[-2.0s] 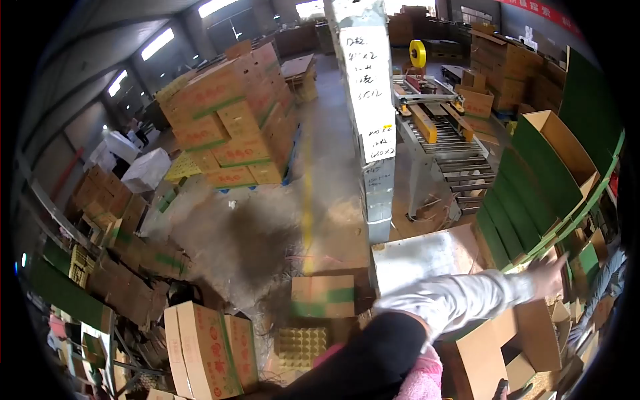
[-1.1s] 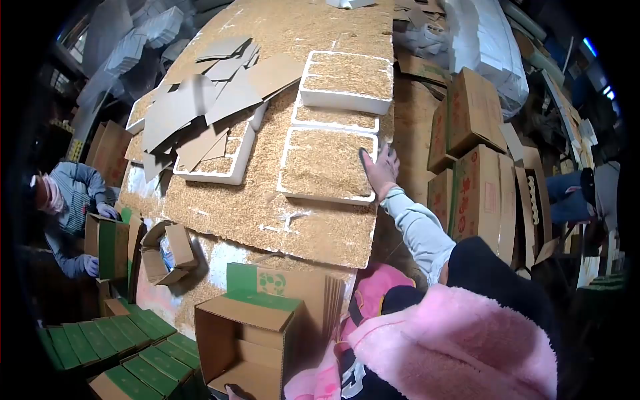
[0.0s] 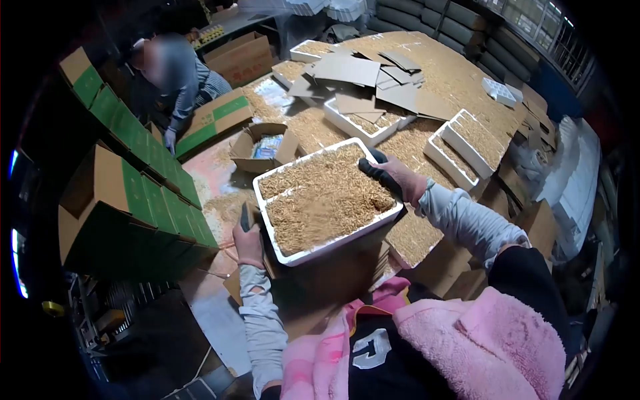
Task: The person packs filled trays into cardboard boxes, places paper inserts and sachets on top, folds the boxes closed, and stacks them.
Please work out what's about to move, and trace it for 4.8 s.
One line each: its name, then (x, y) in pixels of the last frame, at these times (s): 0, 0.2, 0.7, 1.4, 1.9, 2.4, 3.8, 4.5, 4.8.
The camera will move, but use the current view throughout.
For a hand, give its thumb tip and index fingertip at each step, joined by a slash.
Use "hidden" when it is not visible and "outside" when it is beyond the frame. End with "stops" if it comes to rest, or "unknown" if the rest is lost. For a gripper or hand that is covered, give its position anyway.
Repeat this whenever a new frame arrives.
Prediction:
green and brown cardboard box: (325, 265) (328, 239) (318, 224) (333, 167) (335, 192) (320, 221) (82, 186) stops
green and brown cardboard box: hidden hidden hidden hidden hidden hidden (246, 278) (273, 243) (296, 248)
white foam tray of husks: (325, 200) (326, 222) (329, 221) (329, 221) (329, 221) hidden hidden hidden hidden
cardboard insert sheet: (355, 104) (355, 104) (355, 104) (358, 101) (354, 101) (314, 223) hidden hidden hidden
left hand: (255, 221)/(253, 207) (266, 224)/(258, 208) (273, 222)/(257, 210) (262, 155)/(260, 143) (292, 219)/(269, 188) (265, 235)/(261, 225) (79, 282)/(70, 280) (196, 307)/(201, 297) (243, 281)/(248, 282)
right hand: (361, 164)/(357, 164) (359, 197)/(361, 179) (268, 147)/(267, 138) (344, 108)/(348, 102) (346, 106)/(349, 102) (377, 223)/(378, 221) (116, 188)/(110, 167) (327, 246)/(316, 229) (313, 217)/(305, 207)

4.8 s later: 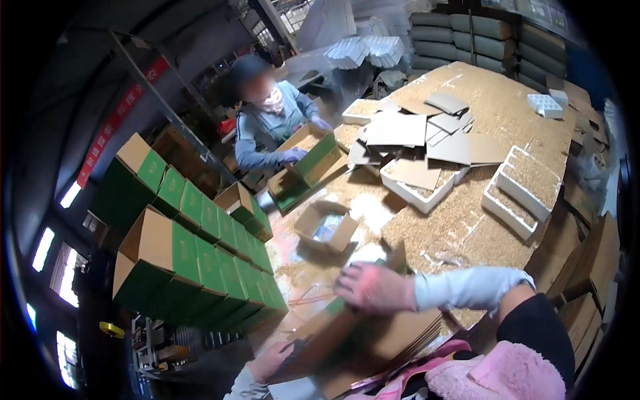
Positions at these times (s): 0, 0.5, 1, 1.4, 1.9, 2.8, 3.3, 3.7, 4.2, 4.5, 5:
green and brown cardboard box: (340, 325) (361, 310) (357, 297) (351, 325) (331, 337) (389, 343) (403, 314) (405, 313) (390, 326) (393, 346) (410, 357)
white foam tray of husks: (465, 281) (465, 281) (465, 281) (465, 281) (462, 293) (328, 291) (390, 301) (396, 314) stops
clear plastic scrap: (445, 258) (445, 258) (445, 258) (445, 258) (445, 258) (262, 252) (329, 308) (357, 312) hidden hidden hidden
left hand: (294, 347)/(300, 347) (355, 303)/(371, 284) (290, 266)/(268, 253) (330, 378)/(318, 364) (304, 336)/(295, 329) (332, 310)/(325, 300) (330, 308)/(326, 300) (335, 313)/(324, 301) (396, 320)/(406, 300) (374, 291)/(377, 275) (331, 226)/(326, 223)
right hand: (355, 300)/(348, 292) (387, 322)/(372, 323) (383, 298)/(403, 246) (400, 286)/(400, 286) (481, 302)/(500, 294) (381, 307)/(378, 282) (422, 287)/(426, 265) (375, 309)/(374, 301) (491, 208)/(490, 188) (417, 195)/(413, 184) (399, 186)/(401, 181)

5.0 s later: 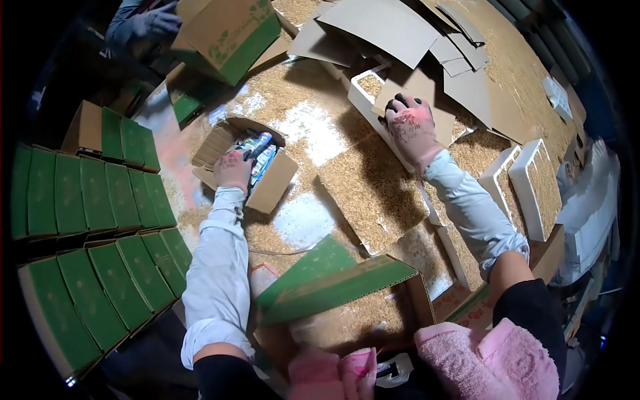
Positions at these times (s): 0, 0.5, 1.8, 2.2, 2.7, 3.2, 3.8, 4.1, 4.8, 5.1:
green and brown cardboard box: hidden hidden (278, 361) (278, 361) (244, 391) outside (277, 340) (282, 345) (298, 379) (285, 352)
cardboard insert sheet: (418, 100) (263, 346) hidden hidden hidden hidden hidden hidden hidden hidden
left hand: (252, 162)/(245, 155) (298, 353)/(297, 340) unknown
right hand: (389, 125)/(391, 116) (410, 371)/(407, 366) unknown

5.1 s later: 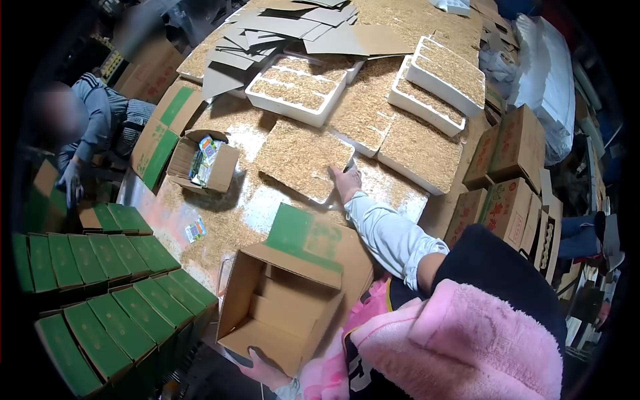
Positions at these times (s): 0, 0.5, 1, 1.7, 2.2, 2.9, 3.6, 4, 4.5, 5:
green and brown cardboard box: (280, 310) (278, 305) (314, 313) (299, 285) (298, 258) (301, 258) (301, 258) (276, 274) hidden hidden
white foam tray of husks: (305, 160) (249, 181) (274, 259) (311, 249) (328, 240) (328, 240) hidden hidden hidden hidden
small colorful sachet: (195, 230) (195, 230) (195, 230) (195, 230) (196, 230) (287, 254) hidden hidden hidden hidden
cardboard insert sheet: hidden hidden hidden hidden hidden (310, 32) (295, 241) (295, 241) hidden hidden
left hand: (252, 349)/(233, 345) (252, 348)/(232, 343) (214, 300)/(223, 283) (251, 307)/(226, 297) (196, 229)/(186, 231) (287, 279)/(271, 256) (216, 339)/(214, 321) (264, 296)/(235, 286) unknown
right hand: (330, 168)/(350, 164) (301, 172)/(292, 168) (310, 263)/(299, 251) (315, 239)/(302, 226) (289, 301)/(270, 296) (305, 51)/(298, 46) (368, 205)/(339, 184) (312, 250)/(301, 202) unknown

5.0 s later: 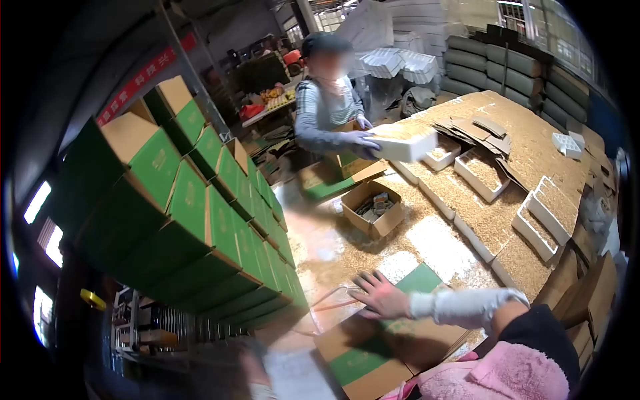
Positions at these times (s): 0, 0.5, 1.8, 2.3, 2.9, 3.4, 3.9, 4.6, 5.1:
green and brown cardboard box: (390, 335) (459, 299) (525, 236) (512, 249) (498, 263) (470, 277) (481, 304) (490, 262) (490, 262)
white foam tray of husks: (553, 208) (553, 208) (553, 208) (553, 208) (553, 208) (549, 208) (482, 220) (495, 257) (495, 257)
cardboard insert sheet: hidden hidden (512, 176) (512, 176) (512, 176) (512, 176) (512, 176) (512, 176) (499, 157)
cardboard insert sheet: hidden hidden (513, 172) (513, 172) (513, 172) (513, 172) (513, 172) (513, 172) (500, 153)
left hand: (202, 343)/(184, 336) (420, 328)/(392, 328) (496, 257)/(504, 243) (549, 275)/(556, 267) (459, 274)/(447, 264) (446, 277)/(430, 271) (457, 244)/(447, 234) (438, 225)/(431, 222) (372, 200)/(366, 199)
right hand: (361, 314)/(352, 291) (472, 298)/(467, 276) (553, 245)/(537, 234) (541, 262)/(537, 249) (532, 232)/(527, 221) (571, 216)/(572, 214) (532, 203)/(521, 202) (522, 179)/(522, 157) (513, 160)/(511, 153)

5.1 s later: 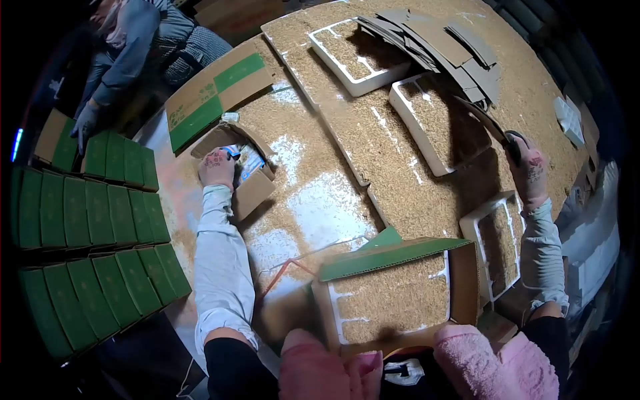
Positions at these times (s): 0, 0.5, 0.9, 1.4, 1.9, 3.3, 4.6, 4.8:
green and brown cardboard box: (310, 333) (310, 333) (310, 333) (310, 333) (310, 333) (305, 317) (341, 285) (323, 331)
small colorful sachet: (232, 153) (408, 316) (408, 316) (408, 316) hidden hidden hidden hidden
cardboard insert sheet: (482, 125) (401, 249) (390, 213) (365, 243) (167, 366) stops
cardboard insert sheet: (486, 118) hidden hidden (510, 147) (517, 236) hidden hidden hidden
left hand: (230, 157)/(223, 155) (356, 344)/(353, 328) (427, 358)/(417, 377) outside (396, 386)/(401, 352) (266, 364)/(254, 357) (355, 317)/(359, 291) (255, 368)/(211, 325)

